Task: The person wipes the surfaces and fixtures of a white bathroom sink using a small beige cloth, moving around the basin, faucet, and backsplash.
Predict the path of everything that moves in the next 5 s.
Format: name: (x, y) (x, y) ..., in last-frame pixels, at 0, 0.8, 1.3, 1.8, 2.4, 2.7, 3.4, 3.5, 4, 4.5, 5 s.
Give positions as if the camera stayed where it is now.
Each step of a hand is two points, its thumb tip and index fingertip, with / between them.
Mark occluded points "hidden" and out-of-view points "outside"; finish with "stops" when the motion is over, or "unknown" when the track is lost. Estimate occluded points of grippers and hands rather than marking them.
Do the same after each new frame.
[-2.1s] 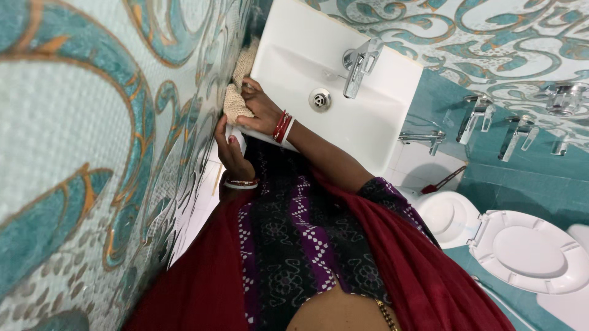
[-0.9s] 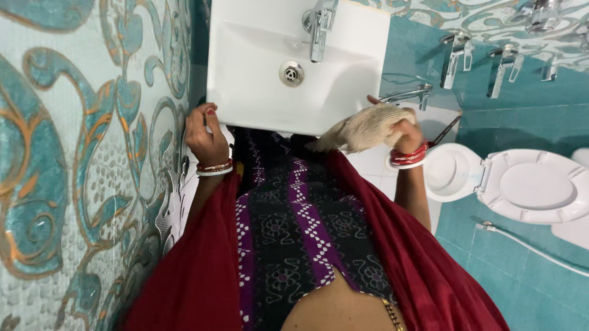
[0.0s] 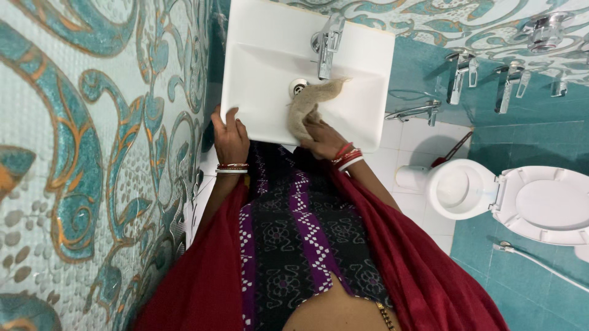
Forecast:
small beige cloth: (307, 103) (271, 78) (303, 84) (357, 94) (347, 107) (343, 107) (253, 95) (248, 98) (271, 89) (333, 109) (343, 131)
left hand: (237, 120)/(235, 107) (236, 121)/(238, 110) (238, 122)/(242, 113) (236, 122)/(240, 114) (234, 119)/(239, 112) (237, 119)/(241, 112) (221, 122)/(217, 93) (220, 123)/(213, 93) (225, 119)/(208, 92) (224, 110)/(197, 81) (208, 99)/(182, 64)
right hand: (303, 143)/(306, 134) (256, 105)/(261, 91) (287, 100)/(293, 88) (336, 114)/(345, 100) (334, 137)/(341, 125) (322, 146)/(330, 137) (241, 123)/(244, 126) (238, 123)/(241, 128) (261, 122)/(256, 108) (318, 131)/(323, 112) (323, 160)/(335, 140)

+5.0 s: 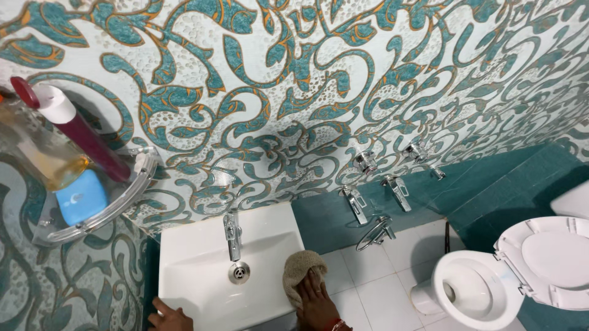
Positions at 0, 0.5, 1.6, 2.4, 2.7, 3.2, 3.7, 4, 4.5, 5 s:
small beige cloth: (302, 271) (300, 251) (287, 217) (296, 234) (300, 238) (307, 254) (312, 273) (303, 281) (268, 304) (243, 320)
left hand: (180, 310)/(151, 296) (178, 303)/(150, 290) (187, 297)/(161, 288) (193, 298)/(167, 291) (195, 298)/(168, 290) stops
right hand: (297, 309)/(301, 282) (291, 267)/(301, 251) (281, 196)/(289, 202) (286, 222)/(306, 227) (289, 227)/(309, 230) (295, 244)/(313, 247) (308, 262)/(314, 273) (303, 269)/(301, 277) (266, 291)/(261, 298) (251, 314)/(249, 316)

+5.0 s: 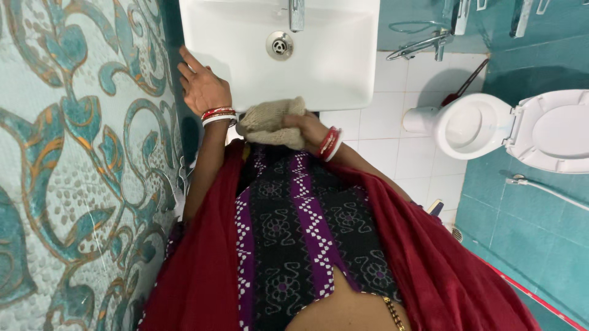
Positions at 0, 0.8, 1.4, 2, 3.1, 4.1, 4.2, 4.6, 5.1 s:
small beige cloth: (272, 122) (309, 66) (302, 60) (292, 61) (271, 55) (202, 53) (197, 46) (196, 32) (257, 29)
left hand: (207, 70)/(177, 47) (208, 68)/(176, 46) (210, 65)/(180, 44) (196, 55)/(168, 40) (163, 46)/(144, 39) (169, 46)/(150, 42) (168, 47)/(149, 42) (170, 48)/(149, 42) (176, 48)/(151, 42)
right hand: (285, 120)/(277, 120) (316, 113)/(319, 76) (319, 115)/(312, 72) (312, 112)/(302, 70) (292, 109)/(280, 65) (220, 100)/(206, 63) (209, 91)/(201, 60) (208, 79)/(195, 40) (260, 56)/(267, 29)

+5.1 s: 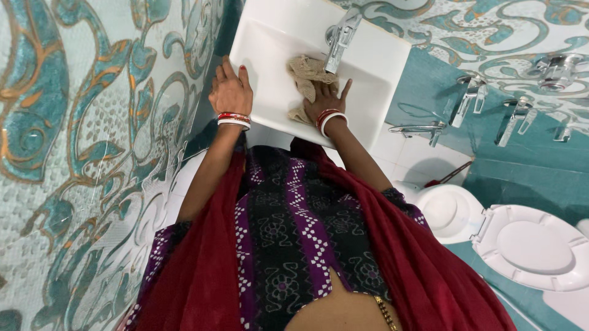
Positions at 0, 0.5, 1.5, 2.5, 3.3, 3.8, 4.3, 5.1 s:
small beige cloth: (309, 78) (359, 100) (331, 120) (263, 82) (323, 85) (350, 91) (298, 77) (253, 59)
right hand: (304, 99)/(316, 80) (347, 127)/(367, 103) (341, 141)/(340, 135) (263, 113)/(269, 88) (317, 106)/(331, 84) (335, 110)/(358, 90) (290, 92)/(311, 74) (260, 99)/(262, 65)

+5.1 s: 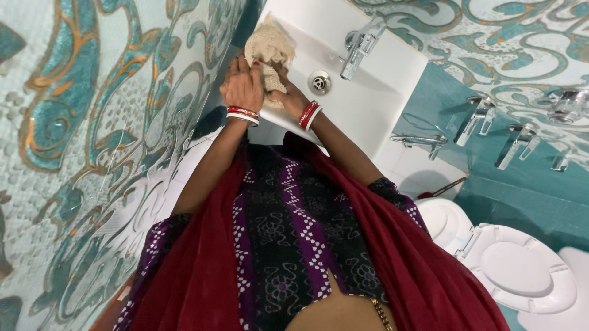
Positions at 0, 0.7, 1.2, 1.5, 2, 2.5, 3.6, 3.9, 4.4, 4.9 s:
small beige cloth: (269, 53) (279, 97) (332, 121) (339, 121) (328, 97) (303, 74) (293, 106) (322, 122) (287, 105) (281, 61)
right hand: (272, 94)/(276, 60) (285, 121)/(278, 97) (341, 148)/(340, 127) (343, 147)/(348, 128) (325, 127)/(334, 102) (296, 104)/(309, 76) (313, 129)/(312, 132) (341, 141)/(339, 144) (299, 125)/(297, 124) (270, 93)/(278, 71)

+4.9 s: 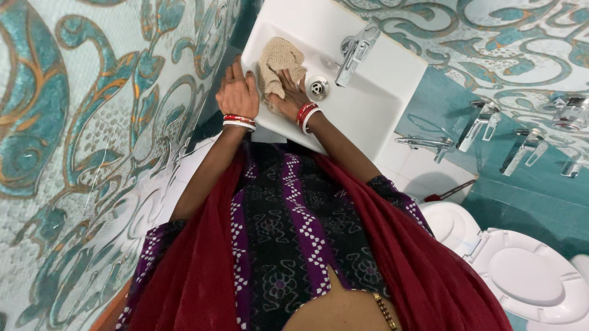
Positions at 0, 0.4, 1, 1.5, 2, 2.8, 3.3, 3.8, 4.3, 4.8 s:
small beige cloth: (280, 64) (296, 67) (366, 103) (361, 122) (339, 127) (268, 94) (271, 93) (310, 117) (371, 132) (415, 85)
right hand: (269, 96)/(278, 74) (289, 93)/(300, 76) (349, 125)/(367, 104) (355, 151)/(366, 133) (347, 154)/(348, 136) (253, 131)/(251, 106) (264, 136)/(262, 109) (314, 152)/(320, 128) (365, 154)/(378, 136) (410, 89)/(445, 78)

